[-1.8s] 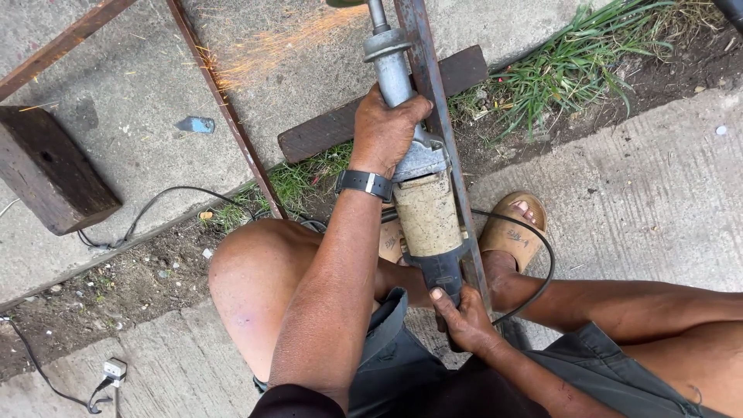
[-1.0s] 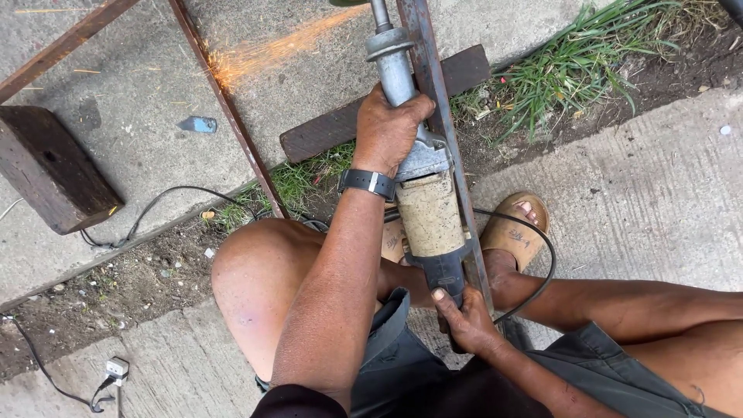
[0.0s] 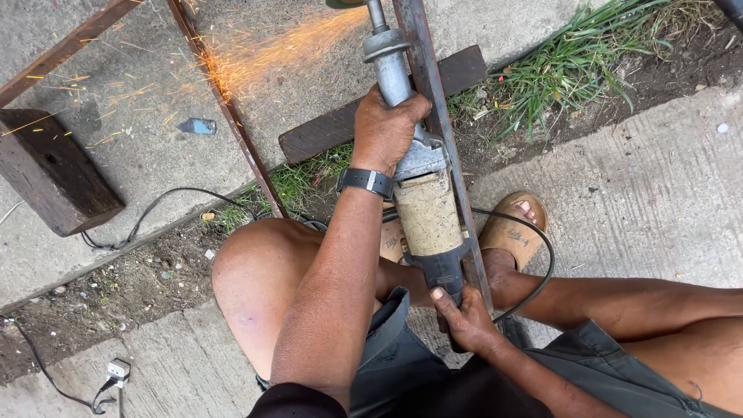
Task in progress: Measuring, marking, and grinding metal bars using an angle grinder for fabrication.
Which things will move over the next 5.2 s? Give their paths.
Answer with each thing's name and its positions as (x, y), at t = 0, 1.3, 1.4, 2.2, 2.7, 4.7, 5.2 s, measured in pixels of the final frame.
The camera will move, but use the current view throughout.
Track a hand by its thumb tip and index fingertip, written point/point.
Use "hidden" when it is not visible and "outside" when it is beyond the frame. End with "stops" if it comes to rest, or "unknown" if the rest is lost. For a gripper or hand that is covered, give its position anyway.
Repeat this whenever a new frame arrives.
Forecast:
angle grinder: (419, 168) (385, 181) (373, 202) outside (72, 303) hidden (635, 225)
shorter rusty angle bar: (456, 174) (456, 174) (456, 174) (456, 174) (456, 174) (438, 191) (459, 210)
locking pliers: hidden hidden hidden (401, 240) (401, 240) hidden (392, 261)
left hand: (424, 103)/(412, 99) (378, 121)/(353, 99) (344, 144)/(323, 129) outside outside (462, 147)/(454, 139) (482, 160)/(466, 155)
right hand: (435, 289)/(443, 322) (433, 309)/(459, 258) (437, 319)/(468, 261) (488, 278)/(502, 244) (481, 297)/(512, 233) unknown

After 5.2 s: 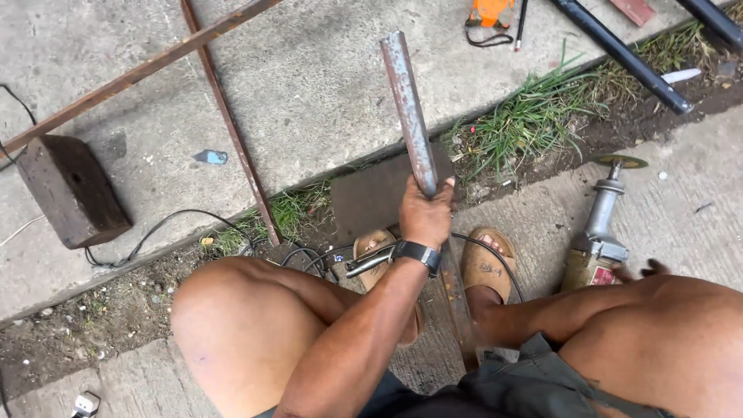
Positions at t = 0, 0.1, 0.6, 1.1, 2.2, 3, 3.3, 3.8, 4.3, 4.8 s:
locking pliers: (371, 261) (367, 267) hidden hidden (482, 235) (493, 243) (489, 251) (491, 256) (489, 254) (508, 236)
left hand: (452, 184)/(439, 181) (449, 188)/(436, 182) (450, 186)/(446, 187) (445, 192)/(441, 195) (421, 190)/(438, 202) (353, 62)/(354, 55) (382, 55)/(369, 36) (398, 48)/(376, 15) (379, 27)/(372, 37) (360, 73)/(358, 68)

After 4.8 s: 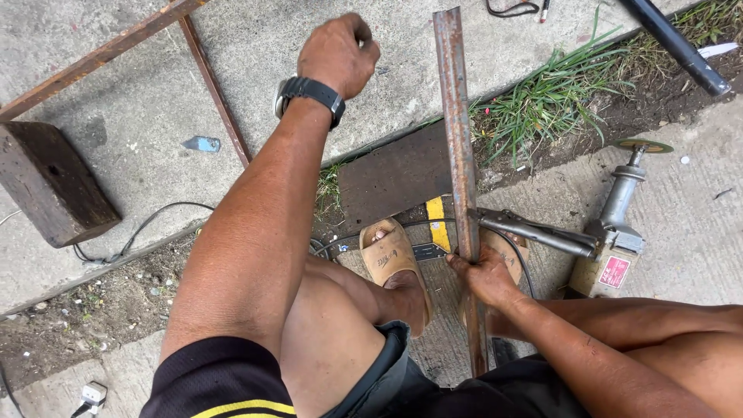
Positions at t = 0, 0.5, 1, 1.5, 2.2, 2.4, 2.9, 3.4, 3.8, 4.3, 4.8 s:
shorter rusty angle bar: (467, 218) (479, 210) (457, 215) (429, 216) (423, 217) (424, 216) (413, 222) (408, 229) stops
locking pliers: (534, 232) (534, 198) (494, 192) (473, 196) (476, 203) (462, 204) (455, 214) (468, 213) (474, 212) (483, 212) (486, 212)
left hand: (373, 48)/(370, 41) (415, 171)/(420, 182) (474, 214)/(472, 224) (446, 207)/(453, 227) (415, 191)/(442, 211) (425, 193)/(427, 205) (439, 193)/(442, 209) (475, 196)/(473, 204) (465, 206)/(445, 212) (481, 226)/(480, 198) (480, 226)/(484, 202)
right hand: (448, 258)/(454, 247) (455, 255)/(462, 244) (449, 261)/(451, 248) (451, 280)/(447, 270) (511, 194)/(512, 195) (482, 206)/(496, 200) (469, 212)/(478, 211) (473, 199)/(474, 206) (490, 188)/(489, 201) (484, 178)/(482, 193) (490, 174)/(486, 190)

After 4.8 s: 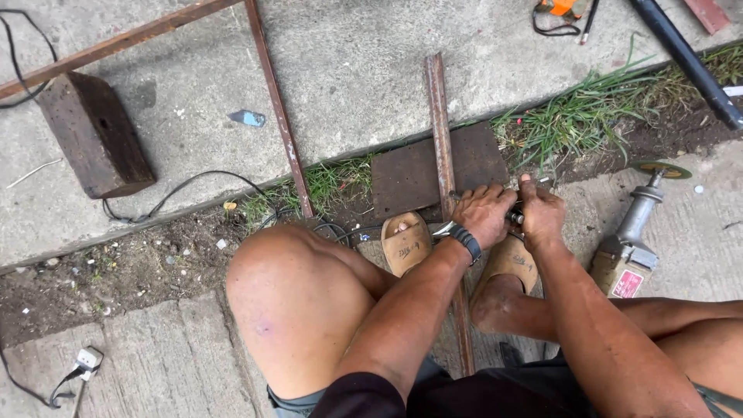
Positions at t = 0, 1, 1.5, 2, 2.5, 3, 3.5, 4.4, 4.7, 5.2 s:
shorter rusty angle bar: (448, 207) (448, 207) (448, 207) (448, 207) (448, 207) (448, 207) (448, 207) (456, 217) (463, 215) (461, 199)
locking pliers: (512, 212) (485, 212) (491, 212) (492, 212) (495, 213) (494, 196) (539, 191) (577, 194) stops
left hand: (506, 225)/(512, 202) (476, 224)/(483, 204) (494, 202)/(490, 213) (496, 198)/(492, 205) (499, 198)/(496, 205) (506, 201)/(501, 203) (548, 235)/(542, 231) (466, 227)/(453, 229) (471, 225)/(461, 228) (475, 215)/(455, 209)
right hand: (519, 176)/(513, 193) (499, 228)/(503, 205) (500, 225)/(504, 207) (507, 222)/(511, 203) (512, 222)/(511, 205) (549, 221)/(549, 210) (544, 200)/(532, 198) (653, 221)/(644, 206) (546, 268)/(546, 248) (467, 280)/(464, 267)

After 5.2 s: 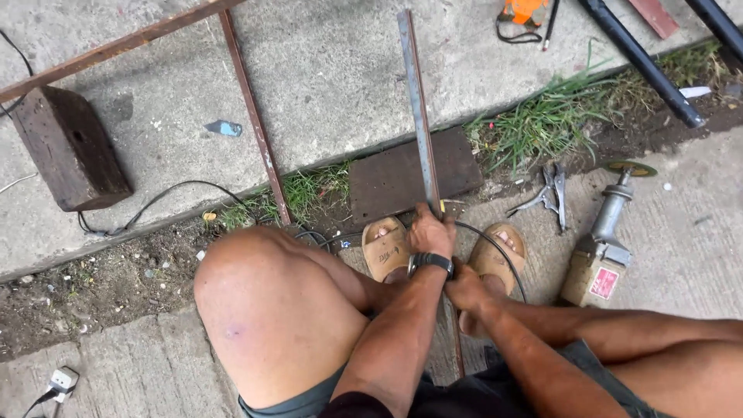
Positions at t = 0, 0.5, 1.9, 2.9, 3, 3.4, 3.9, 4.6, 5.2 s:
shorter rusty angle bar: (432, 197) (448, 184) (593, 207) (543, 149) (542, 147) (541, 145) (531, 148) stops
long rusty angle bar: (163, 27) (163, 27) (163, 27) (163, 27) (163, 27) (163, 27) (163, 27) outside outside
left hand: (447, 213)/(428, 208) (459, 205)/(441, 200) (472, 208)/(486, 196) (406, 190)/(404, 184) (404, 186)/(403, 181) (405, 185)/(396, 167) (404, 139)/(389, 127) (288, 5)/outside outside
right hand: (443, 279)/(441, 266) (437, 258)/(436, 260) (741, 195)/(720, 184) (600, 176)/(602, 169) (592, 181)/(598, 175) (552, 217)/(555, 201) (545, 215)/(547, 195) (512, 216)/(512, 198) (508, 222)/(506, 199)

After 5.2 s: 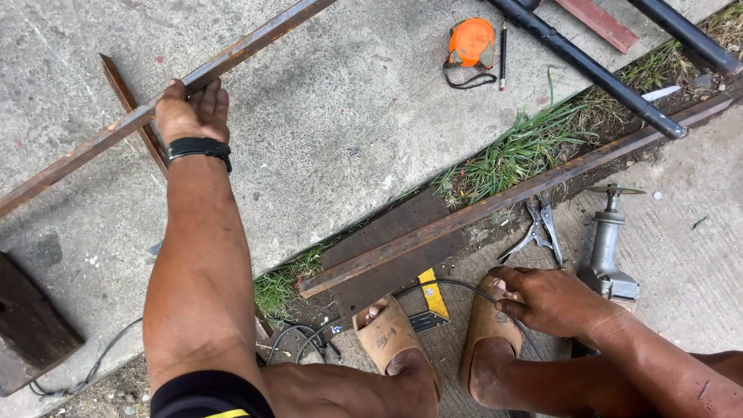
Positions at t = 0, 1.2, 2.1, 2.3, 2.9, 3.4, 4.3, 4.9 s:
long rusty angle bar: (186, 87) (236, 321) (253, 283) (232, 323) (225, 303) (244, 282) (273, 261) (273, 261)
left hand: (177, 87)/(183, 84) (149, 315)/(147, 332) (153, 325)/(187, 311) (110, 342)/(141, 322) (113, 349)/(132, 330) (169, 328)/(164, 327) (149, 371)/(127, 338) (169, 417)/(160, 346)
right hand: (501, 305)/(491, 272) (610, 231)/(658, 163) unknown

